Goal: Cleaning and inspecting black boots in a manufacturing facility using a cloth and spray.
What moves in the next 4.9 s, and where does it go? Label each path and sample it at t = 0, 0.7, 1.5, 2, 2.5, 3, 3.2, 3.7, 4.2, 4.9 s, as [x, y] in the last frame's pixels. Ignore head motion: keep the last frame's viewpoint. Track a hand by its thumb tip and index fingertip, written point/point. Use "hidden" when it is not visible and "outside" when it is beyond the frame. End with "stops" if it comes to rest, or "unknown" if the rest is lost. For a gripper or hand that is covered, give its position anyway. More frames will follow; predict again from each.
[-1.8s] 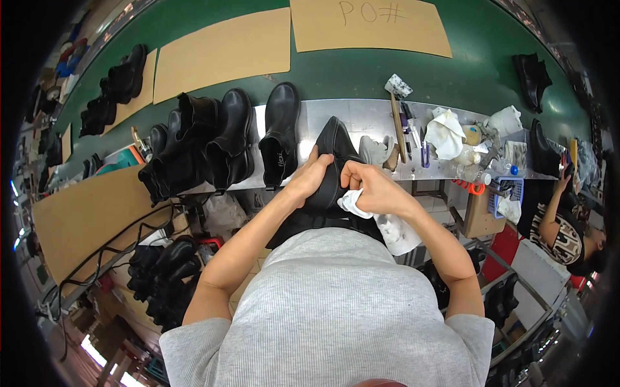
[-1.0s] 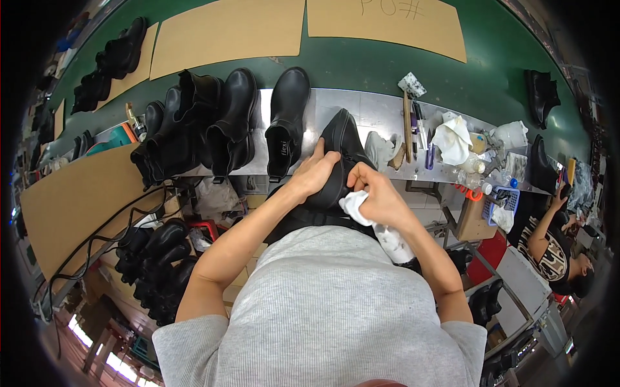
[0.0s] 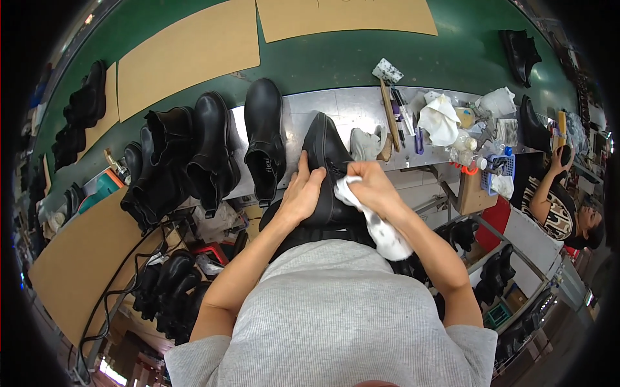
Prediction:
stained white cloth: [376, 223] [379, 232] [380, 227] [378, 227] [373, 236] stops
right hand: [345, 185]/[348, 188] [349, 196]/[352, 199] [345, 203]/[347, 192] [343, 202]/[344, 192] [342, 210]/[341, 194] stops

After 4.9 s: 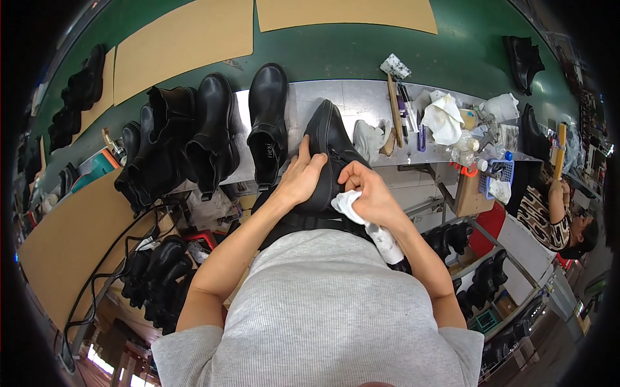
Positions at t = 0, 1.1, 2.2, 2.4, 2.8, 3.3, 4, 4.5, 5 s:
black leather ankle boot: [330, 156] [327, 169] [325, 167] [324, 161] stops
stained white cloth: [371, 226] [374, 204] [462, 201] [369, 209] [363, 216] [362, 217] [361, 216] [362, 217] [358, 224]
right hand: [344, 199]/[343, 187] [389, 163]/[391, 158] [479, 168]/[483, 156] [354, 202]/[347, 186] [336, 198]/[341, 191] [335, 197]/[342, 195] [335, 191]/[340, 188] [336, 195]/[340, 189] [338, 200]/[338, 193]

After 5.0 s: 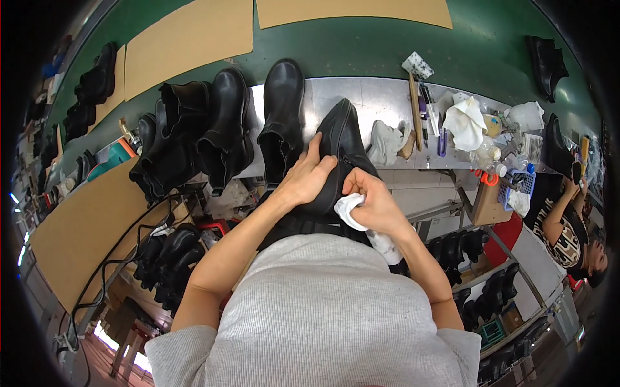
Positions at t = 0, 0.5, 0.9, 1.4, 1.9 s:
stained white cloth: [368, 228] [373, 219] [369, 219] [366, 218] [380, 215]
right hand: [349, 202]/[350, 195] [348, 193]/[350, 190] [348, 189]/[349, 187] [350, 187]/[349, 186] [352, 171]/[356, 175]

